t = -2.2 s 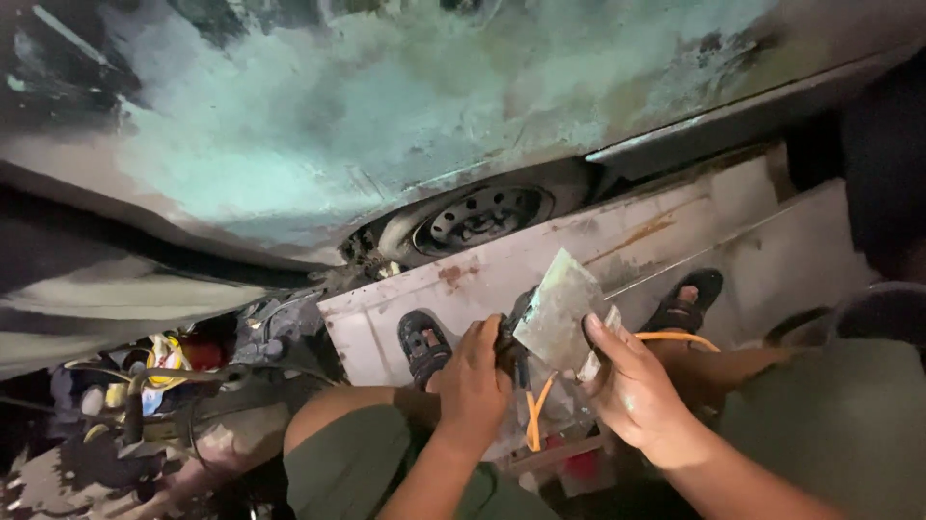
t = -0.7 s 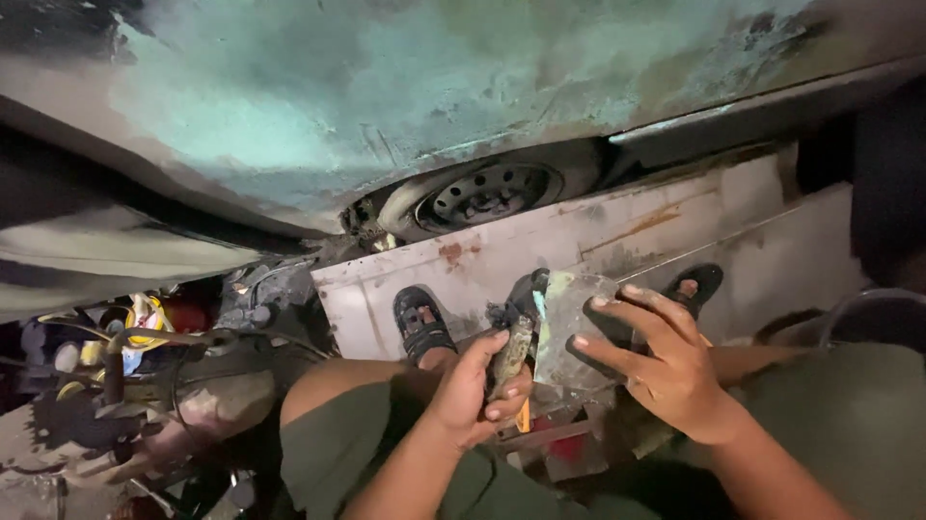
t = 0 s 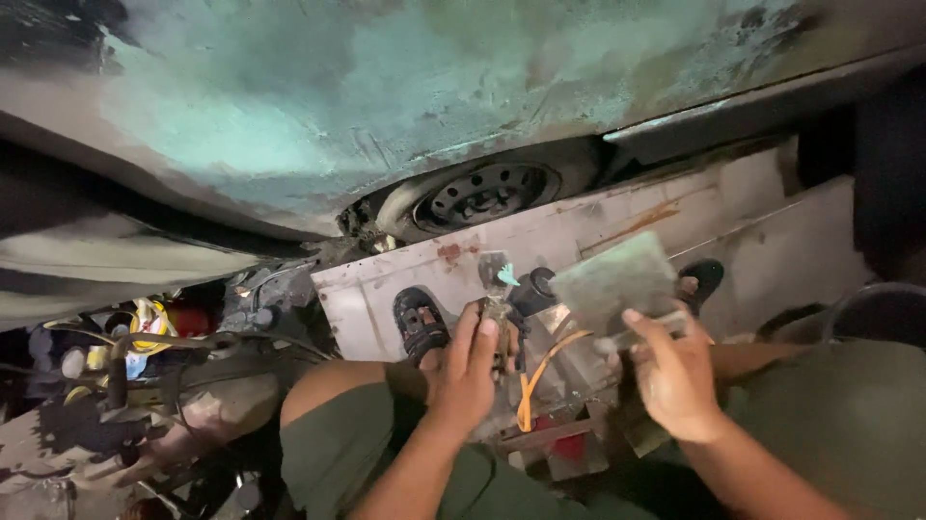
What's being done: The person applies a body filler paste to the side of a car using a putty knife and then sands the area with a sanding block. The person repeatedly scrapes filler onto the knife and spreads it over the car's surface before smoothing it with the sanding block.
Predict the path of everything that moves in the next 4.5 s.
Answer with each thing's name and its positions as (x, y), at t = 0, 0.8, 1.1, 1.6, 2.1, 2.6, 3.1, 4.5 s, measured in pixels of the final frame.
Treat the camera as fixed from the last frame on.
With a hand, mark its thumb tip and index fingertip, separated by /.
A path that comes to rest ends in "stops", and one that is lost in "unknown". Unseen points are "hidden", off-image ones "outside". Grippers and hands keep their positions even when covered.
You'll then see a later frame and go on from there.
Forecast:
narrow putty knife: (493, 300) (545, 333) (551, 340) (546, 337) (535, 339) (527, 343) (523, 341) (519, 318)
wide rectangular metal filler spreader: (619, 292) (613, 309) (613, 316) (612, 322) (657, 308) (610, 332) (611, 331) (588, 317)
left hand: (486, 327)/(482, 304) (530, 346)/(538, 313) (542, 352)/(547, 322) (525, 352)/(539, 321) (520, 342)/(545, 348) (517, 339)/(508, 375) (513, 334)/(510, 397) (516, 335)/(522, 299)
right hand: (632, 341)/(625, 315) (633, 312)/(636, 305) (635, 318)/(630, 306) (629, 322)/(621, 315) (679, 320)/(657, 297) (622, 344)/(603, 338) (622, 342)/(605, 337) (608, 318)/(617, 331)

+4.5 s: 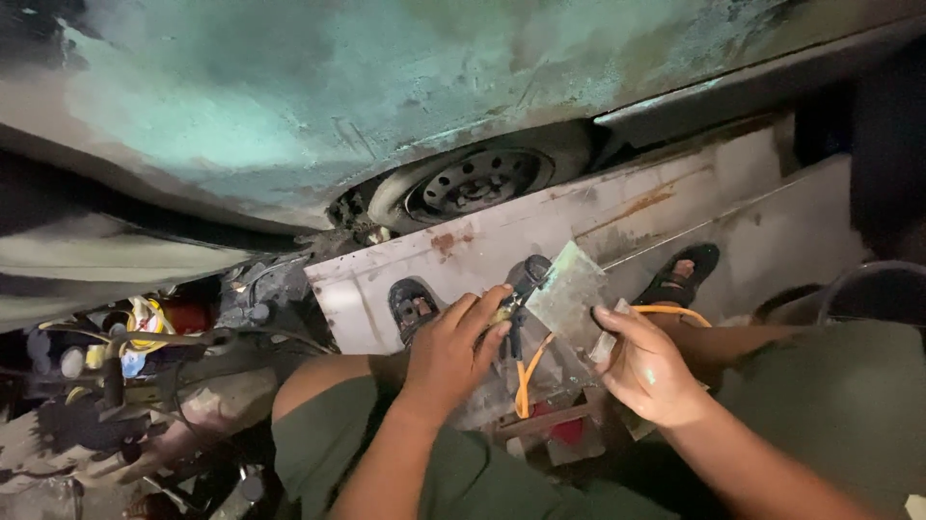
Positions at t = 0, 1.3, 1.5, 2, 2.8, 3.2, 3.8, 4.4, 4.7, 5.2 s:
narrow putty knife: (506, 306) (473, 296) (502, 307) (529, 320) (520, 338) (526, 329) (522, 323) (494, 305) (514, 307) (531, 314)
wide rectangular metal filler spreader: (577, 303) (635, 264) (644, 266) (629, 274) (620, 287) (608, 305) (590, 307) (594, 289) (580, 301) (586, 295)
left hand: (503, 323)/(509, 287) (466, 315)/(468, 284) (490, 319)/(514, 339) (520, 332)/(537, 348) (505, 335)/(522, 341) (513, 333)/(527, 326) (507, 336)/(523, 320) (492, 324)/(487, 287) (508, 328)/(511, 287) (517, 327)/(530, 285)
right hand: (598, 303)/(606, 316) (656, 288)/(647, 263) (654, 294)/(657, 279) (631, 305)/(637, 324) (627, 302)/(629, 301) (622, 319)/(608, 303) (604, 321)/(591, 301) (606, 291)/(596, 280) (597, 309)/(611, 319) (599, 309)/(602, 315)

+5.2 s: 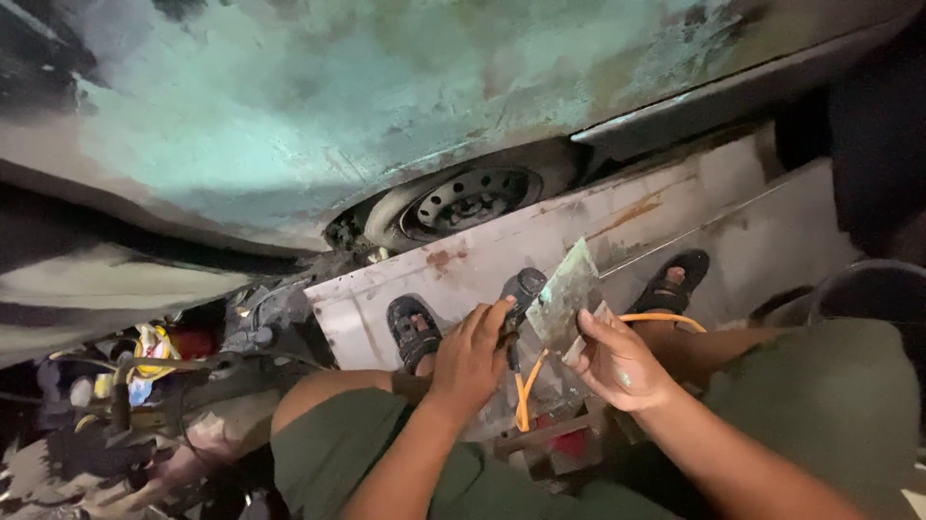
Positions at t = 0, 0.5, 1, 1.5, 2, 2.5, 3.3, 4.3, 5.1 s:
wide rectangular metal filler spreader: (567, 303) (587, 291) (579, 313) (563, 311) (554, 314) (585, 282) (576, 300) (571, 311) (576, 308)
left hand: (501, 336)/(510, 294) (501, 345)/(510, 326) (491, 338)/(495, 326) (499, 343)/(507, 317) (513, 350)/(536, 335) (499, 357)/(488, 326) (508, 344)/(509, 302) (500, 343)/(521, 345) (505, 349)/(530, 343)
right hand: (580, 315)/(583, 321) (599, 303)/(599, 308) (603, 323)/(585, 310) (605, 333)/(572, 309) (575, 336)/(563, 309) (589, 304)/(625, 288) (596, 308)/(591, 315) (584, 327)/(570, 304) (601, 316)/(582, 301)

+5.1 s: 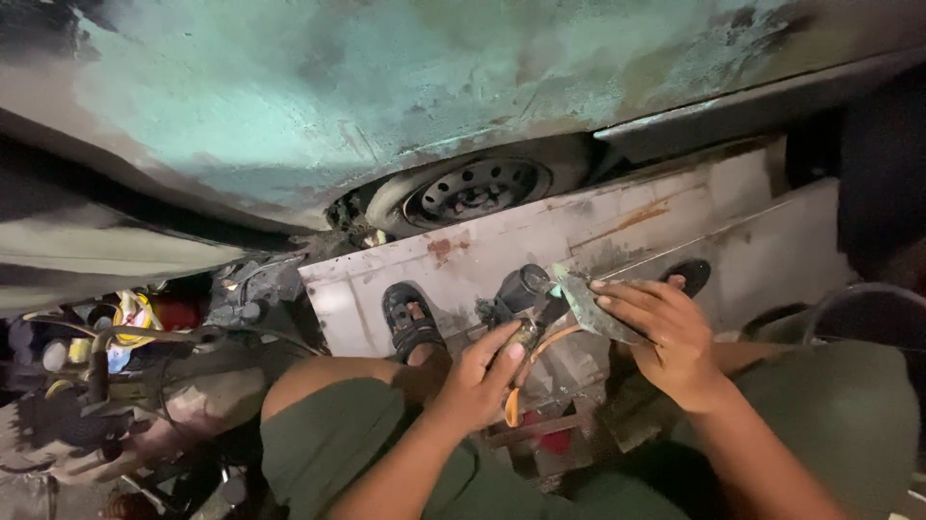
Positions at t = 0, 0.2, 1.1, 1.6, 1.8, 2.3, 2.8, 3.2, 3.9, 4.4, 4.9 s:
narrow putty knife: (527, 335) (531, 342) (520, 311) (532, 322) (512, 304) (524, 326) (525, 330) (513, 315) (523, 304) (509, 309) (519, 328)
wide rectangular metal filler spreader: (596, 309) (598, 293) (581, 300) (607, 290) (646, 277) (595, 313) (592, 309) (618, 276) (591, 298) (638, 297) (592, 312)
left hand: (519, 346)/(542, 341) (522, 350)/(538, 366) (513, 335)/(521, 293) (515, 335)/(533, 312) (503, 331)/(504, 293) (513, 335)/(526, 319) (513, 339)/(522, 321) (508, 340)/(498, 305) (498, 321)/(519, 288) (502, 323)/(511, 301) (510, 331)/(515, 315)
right hand: (622, 319)/(604, 302) (628, 307)/(606, 294) (603, 311)/(582, 302) (622, 303)/(604, 291) (659, 296)/(650, 275) (624, 316)/(599, 302) (615, 311)/(591, 297) (628, 292)/(644, 319) (616, 305)/(602, 290) (629, 303)/(630, 289) (611, 316)/(590, 296)

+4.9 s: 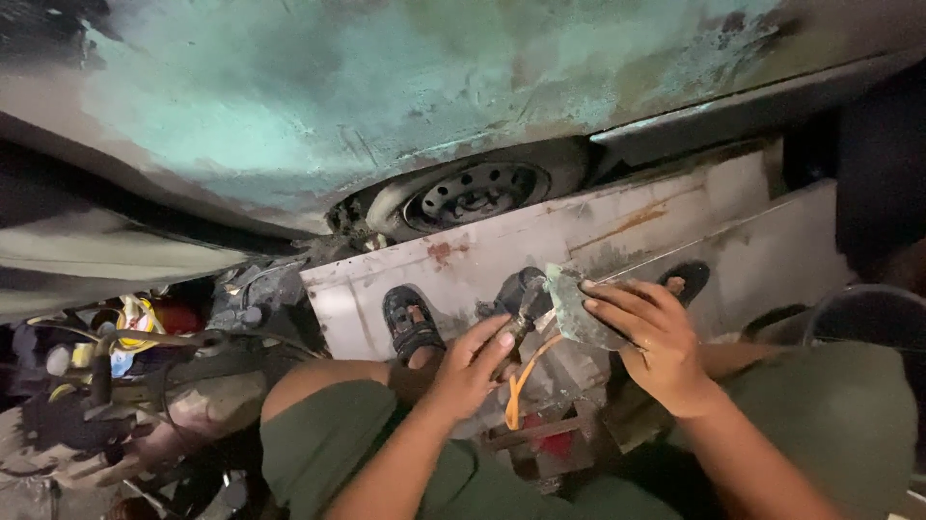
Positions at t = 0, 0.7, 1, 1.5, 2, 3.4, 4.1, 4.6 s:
narrow putty knife: (515, 328) (504, 308) (517, 316) (519, 304) (506, 306) (501, 324) (522, 300) (499, 301)
wide rectangular metal filler spreader: (586, 311) (603, 286) (597, 296) (600, 293) (630, 279) (604, 287) (603, 295) (627, 274)
left hand: (506, 331)/(512, 315) (497, 330)/(495, 294) (511, 339)/(522, 297) (499, 323)/(513, 293) (496, 326)/(508, 297) (487, 340)/(493, 312) (497, 319)/(517, 284) (493, 320)/(499, 285)
right hand: (605, 315)/(584, 295) (632, 299)/(628, 309) (613, 297)/(613, 303) (619, 293)/(620, 290) (652, 286)/(644, 271) (618, 310)/(609, 286) (619, 294)/(620, 291) (644, 289)/(648, 281)

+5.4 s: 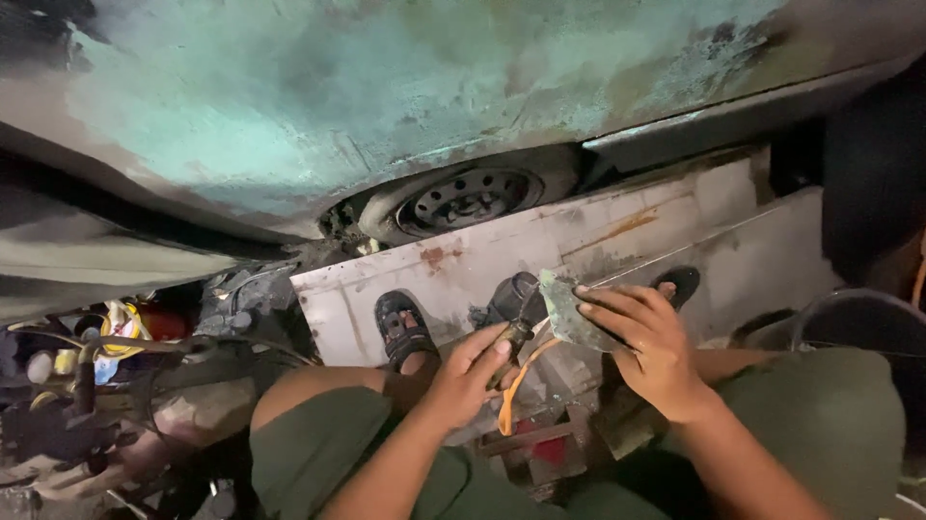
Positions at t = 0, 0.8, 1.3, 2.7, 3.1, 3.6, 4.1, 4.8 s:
narrow putty knife: (515, 334) (514, 316) (517, 306) (374, 258) (82, 114) (115, 59) (152, 80) (140, 65)
wide rectangular metal filler spreader: (579, 313) (589, 301) (601, 296) (601, 288) (586, 281) (587, 283) (582, 285) (570, 282)
left hand: (498, 339)/(513, 323) (504, 335)/(509, 300) (487, 328)/(514, 294) (364, 292)/(366, 264) (140, 152)/(68, 113) (181, 103)/(105, 61) (208, 119)/(132, 79) (201, 119)/(126, 68)
right hand: (624, 323)/(575, 302) (611, 303)/(614, 306) (617, 300)/(623, 302) (613, 308)/(614, 283) (594, 298)/(605, 301) (593, 342)/(596, 309) (585, 301)/(591, 308) (581, 309)/(585, 300)

